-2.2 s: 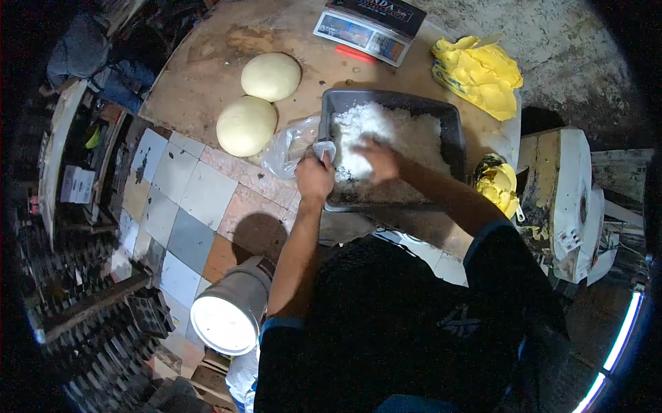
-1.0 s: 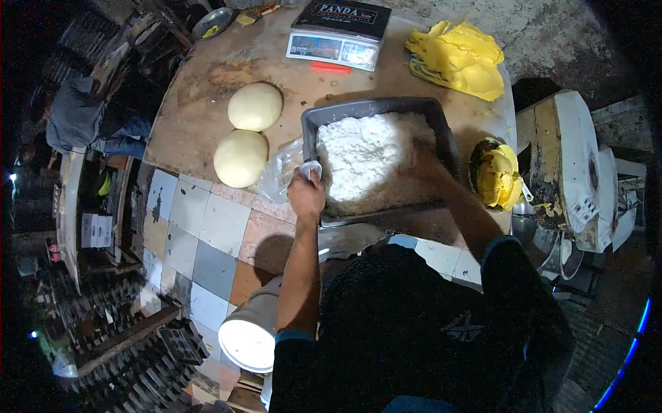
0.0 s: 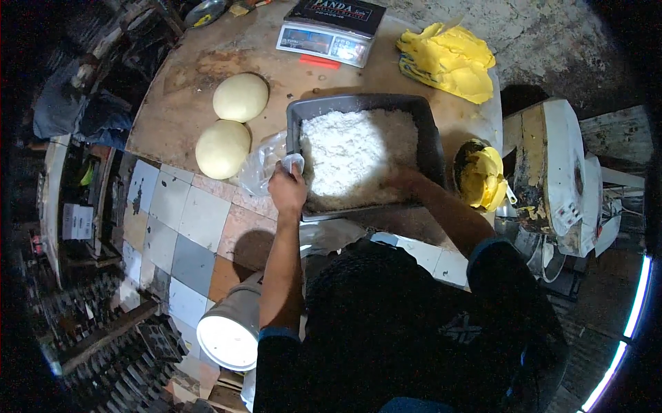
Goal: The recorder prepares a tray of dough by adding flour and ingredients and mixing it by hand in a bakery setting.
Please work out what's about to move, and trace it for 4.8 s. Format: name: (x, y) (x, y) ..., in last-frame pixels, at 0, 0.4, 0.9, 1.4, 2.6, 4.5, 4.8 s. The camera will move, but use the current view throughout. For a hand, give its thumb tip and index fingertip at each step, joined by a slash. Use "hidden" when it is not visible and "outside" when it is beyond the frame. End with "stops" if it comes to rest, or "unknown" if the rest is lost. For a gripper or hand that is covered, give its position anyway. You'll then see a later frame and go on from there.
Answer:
clear plastic bag: (265, 164) (264, 164) (263, 167) (263, 164) (261, 171) (256, 178) (263, 166)
gray plastic tray of flour: (364, 155) (362, 156) (362, 156) (363, 154) (354, 153) (347, 158) (358, 152)
right hand: (380, 177)/(379, 176) (381, 191)/(379, 186) (393, 165)/(384, 166) (367, 177)/(369, 141) (356, 171)/(343, 139) (362, 164)/(350, 152) (366, 177)/(351, 175)

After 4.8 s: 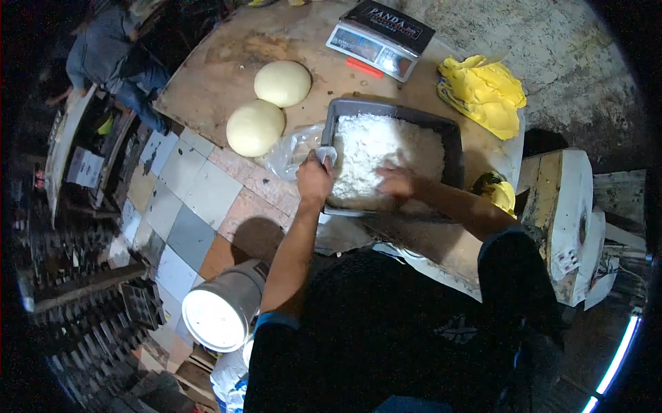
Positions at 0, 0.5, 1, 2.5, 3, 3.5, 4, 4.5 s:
clear plastic bag: (296, 151) (293, 152) (293, 150) (449, 108) (358, 151) (292, 100) (303, 110) (300, 111)
left hand: (328, 157)/(316, 156) (323, 159)/(310, 154) (323, 160)/(310, 156) (416, 189)/(419, 184) (301, 168)/(291, 155) (315, 152)/(301, 148) (330, 155)/(317, 158) (326, 149)/(312, 154)
right hand: (388, 186)/(374, 181) (377, 189)/(365, 166) (379, 167)/(377, 152) (419, 131)/(418, 119) (413, 185)/(406, 183) (368, 165)/(372, 139) (358, 167)/(361, 146) (368, 171)/(358, 145)

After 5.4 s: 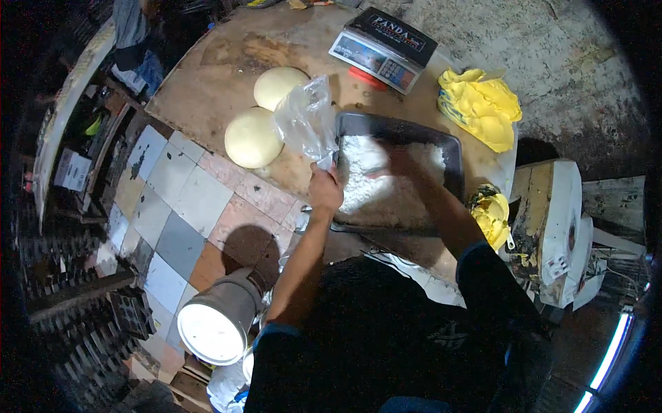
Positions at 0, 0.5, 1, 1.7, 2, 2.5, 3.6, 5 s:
clear plastic bag: (307, 121) (303, 124) (307, 120) (302, 123) (302, 124) (305, 122) (324, 116) (302, 124)
right hand: (371, 175)/(372, 146) (350, 184)/(350, 162) (411, 181)/(406, 163) (394, 166)/(391, 160) (403, 188)/(402, 183) (409, 202)/(408, 192) (401, 183)/(410, 172) (386, 188)/(379, 165)

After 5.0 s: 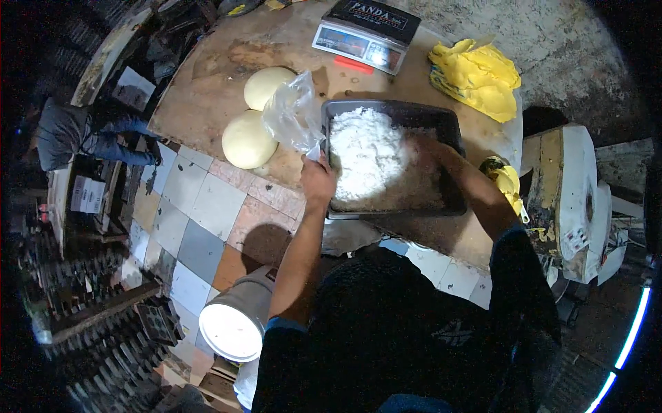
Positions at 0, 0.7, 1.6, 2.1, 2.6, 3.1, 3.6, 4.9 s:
clear plastic bag: (295, 117) (297, 116) (291, 120) (297, 129) (245, 266) (281, 328) (309, 309) (318, 291)
left hand: (323, 157)/(311, 160) (326, 156)/(313, 156) (323, 163)/(306, 161) (317, 178)/(310, 171) (261, 299)/(264, 297) (312, 334)/(313, 333) (325, 323)/(326, 321) (321, 314)/(318, 312)
right hand: (388, 171)/(379, 149) (382, 183)/(368, 154) (386, 170)/(382, 149) (354, 159)/(347, 139) (347, 161)/(340, 135) (354, 169)/(353, 141) (373, 169)/(359, 146) (390, 191)/(363, 169)

